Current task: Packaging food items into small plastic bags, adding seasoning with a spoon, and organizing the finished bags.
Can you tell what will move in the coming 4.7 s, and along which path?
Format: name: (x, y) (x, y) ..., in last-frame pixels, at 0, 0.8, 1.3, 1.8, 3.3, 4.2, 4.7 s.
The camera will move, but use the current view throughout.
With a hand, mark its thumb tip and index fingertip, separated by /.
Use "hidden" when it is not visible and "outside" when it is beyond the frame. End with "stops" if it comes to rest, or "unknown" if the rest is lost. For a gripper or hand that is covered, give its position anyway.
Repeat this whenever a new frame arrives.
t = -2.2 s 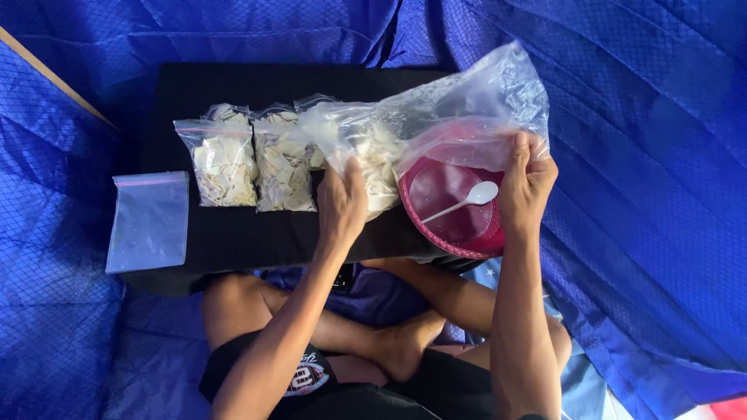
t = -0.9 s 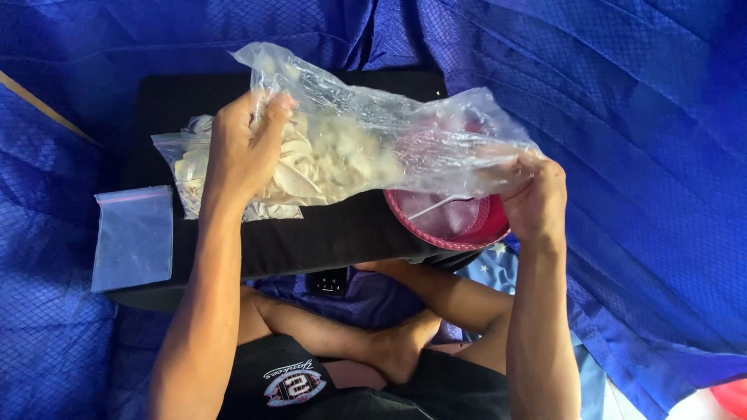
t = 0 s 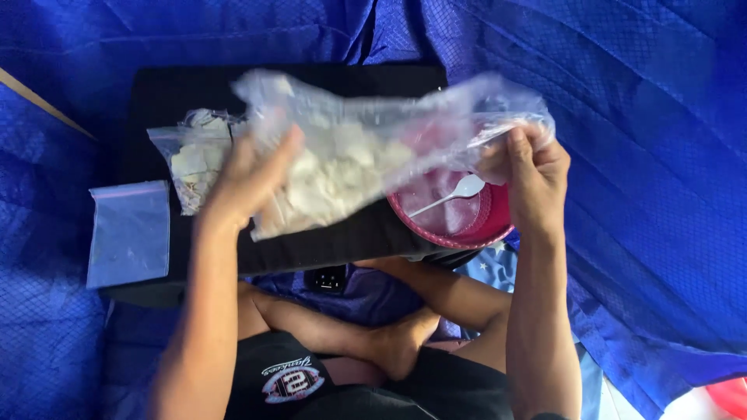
large clear plastic bag of chips: (373, 146) (353, 132) (381, 125) (406, 157) (395, 157) stops
left hand: (310, 117)/(284, 117) (331, 204)/(334, 182) (301, 196)/(275, 167) (310, 194)/(289, 160) (308, 188)/(297, 162) (301, 187)/(287, 161) (296, 201)/(286, 168)
right hand: (520, 129)/(508, 138) outside (536, 45)/(529, 20) (543, 99)/(537, 93) (496, 113)/(485, 108) (507, 103)/(491, 103) (523, 102)/(510, 100)

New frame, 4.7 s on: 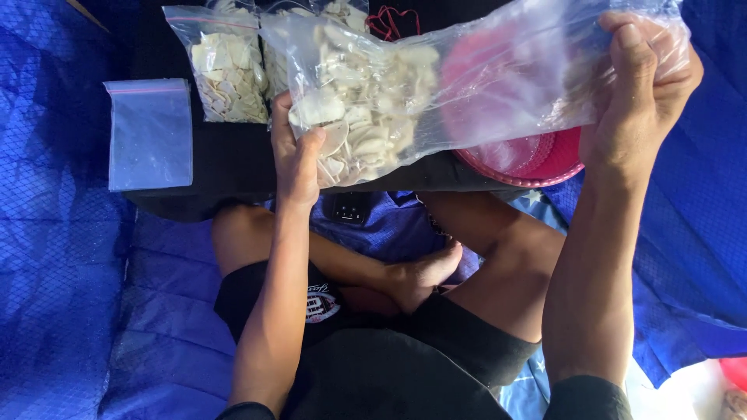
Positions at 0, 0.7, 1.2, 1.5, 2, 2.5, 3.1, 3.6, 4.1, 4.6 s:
large clear plastic bag of chips: (444, 91) (447, 90) (451, 95) (456, 92) (465, 51) outside outside outside outside outside
left hand: (319, 138)/(310, 97) (317, 139)/(312, 100) (320, 140)/(315, 100) (325, 137)/(322, 97) (318, 78)/(320, 76) outside outside outside outside outside
right hand: (626, 34)/(606, 31) (623, 43)/(603, 37) (631, 43)/(613, 36) (640, 42)/(621, 43) outside outside (629, 12)/outside (538, 13)/outside outside (577, 95)/(593, 47)

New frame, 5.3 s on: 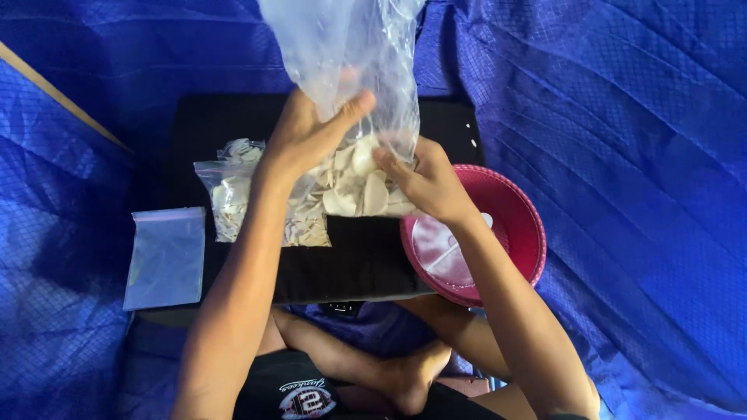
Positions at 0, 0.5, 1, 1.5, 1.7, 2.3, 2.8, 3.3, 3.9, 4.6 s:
large clear plastic bag of chips: (362, 123) (357, 119) (362, 121) (358, 107) (334, 116) (348, 174) (348, 168) (342, 168) (334, 143) (386, 133)
pink plastic bowl: (476, 236) (476, 236) (494, 230) (485, 217) stops
left hand: (371, 101)/(359, 89) (366, 125)/(345, 152) (359, 106)/(340, 126) (351, 139)/(345, 145) (329, 130)/(327, 130) (341, 190)/(330, 159) (343, 178)/(338, 178) (340, 172)/(339, 172) (328, 133)/(319, 117) (398, 158)/(395, 149)
right hand: (381, 159)/(371, 151) (369, 144)/(368, 163) (427, 257)/(429, 202) (333, 199)/(345, 176) (335, 186)/(334, 196) (403, 214)/(376, 205) (396, 214)/(371, 210) (395, 214)/(370, 211) (397, 221)/(406, 198) (355, 213)/(353, 195)

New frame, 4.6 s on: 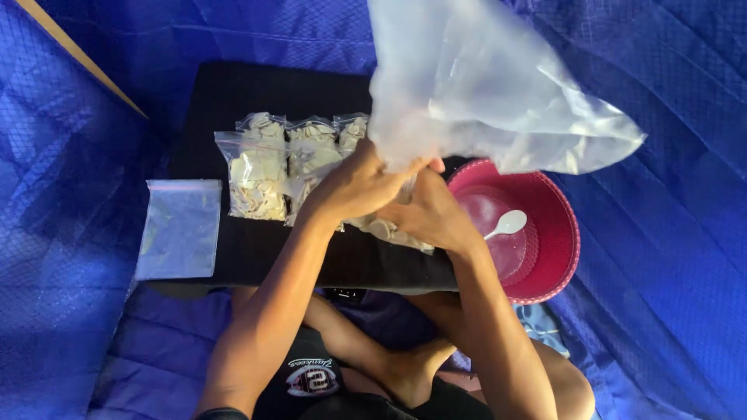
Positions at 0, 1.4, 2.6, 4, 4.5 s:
large clear plastic bag of chips: (426, 128) (426, 117) (421, 113) (478, 90) (454, 133)
left hand: (440, 159)/(432, 146) (408, 133)/(383, 146) (424, 117)/(413, 126) (456, 126)/(439, 60) (435, 210)/(439, 171)
right hand: (379, 211)/(378, 190) (446, 107)/(423, 144) (449, 251)/(481, 205) (488, 96)/(477, 78) (484, 129)/(477, 114)

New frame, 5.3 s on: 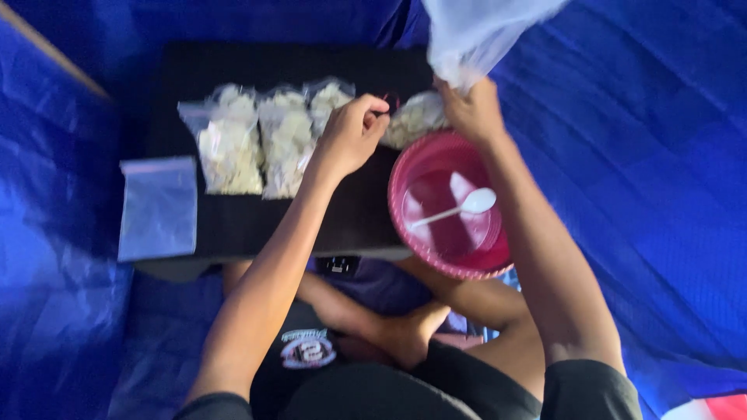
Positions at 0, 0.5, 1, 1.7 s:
large clear plastic bag of chips: (444, 79) (476, 53) (450, 70) (457, 75)
left hand: (385, 120)/(384, 111) (439, 129)/(422, 66) (417, 92)/(411, 84) (403, 121)/(397, 120)
right hand: (441, 81)/(441, 81) (447, 45)/(421, 54) (415, 70)/(409, 56) (472, 54)/(458, 42)

